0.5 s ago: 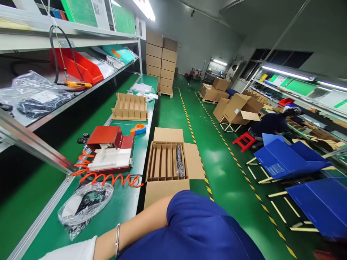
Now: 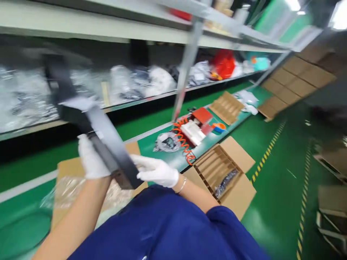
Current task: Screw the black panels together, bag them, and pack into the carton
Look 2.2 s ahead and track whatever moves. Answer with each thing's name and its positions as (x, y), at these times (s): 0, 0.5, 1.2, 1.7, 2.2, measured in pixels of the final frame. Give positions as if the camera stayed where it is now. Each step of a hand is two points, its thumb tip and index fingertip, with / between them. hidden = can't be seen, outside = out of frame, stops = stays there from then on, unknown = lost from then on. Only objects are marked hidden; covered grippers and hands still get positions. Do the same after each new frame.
long black plastic panel: (93, 126) (80, 133) (84, 144) (102, 151) (118, 156)
right hand: (130, 180)/(120, 156) (127, 186)/(115, 167) (127, 183)/(119, 179) (145, 162)/(140, 158) (157, 154)/(152, 151)

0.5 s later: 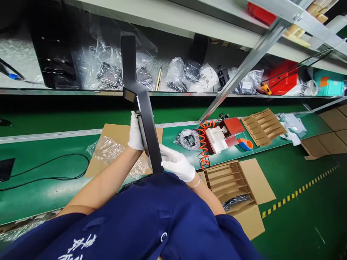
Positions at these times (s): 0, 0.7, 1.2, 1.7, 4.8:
long black plastic panel: (143, 108) (140, 117) (146, 128) (155, 136) (159, 144)
right hand: (160, 166)/(152, 145) (158, 163)/(151, 156) (175, 152)/(170, 145) (187, 149)/(181, 144) (213, 149)/(216, 131)

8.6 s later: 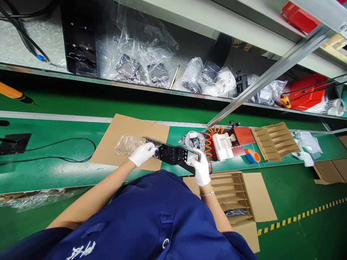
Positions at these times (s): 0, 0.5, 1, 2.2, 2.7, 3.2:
long black plastic panel: (171, 155) (165, 147) (156, 144) (168, 157) (144, 146) (154, 133)
clear plastic bag: (132, 146) (153, 141) (148, 141) (164, 159) (143, 146) (154, 133)
left hand: (155, 148)/(151, 152) (168, 156)/(163, 158) (166, 152)/(162, 156) (163, 150)/(159, 152) (184, 175)/(176, 176) (154, 119)/(159, 123)
right hand: (191, 159)/(193, 150) (183, 155)/(188, 144) (170, 155)/(175, 140) (175, 143)/(163, 148) (169, 162)/(165, 149) (194, 168)/(186, 163)

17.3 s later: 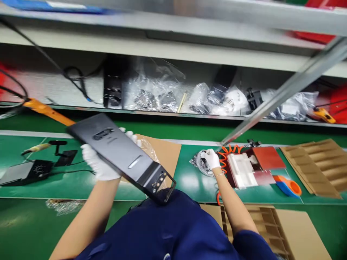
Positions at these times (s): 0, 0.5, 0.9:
long black plastic panel: (124, 154) (146, 160) (135, 162)
left hand: (79, 139)/(119, 129) (117, 128)/(135, 122) (104, 131)/(130, 123)
right hand: (201, 151)/(205, 154) (130, 122)/(140, 124) (120, 129)/(131, 131)

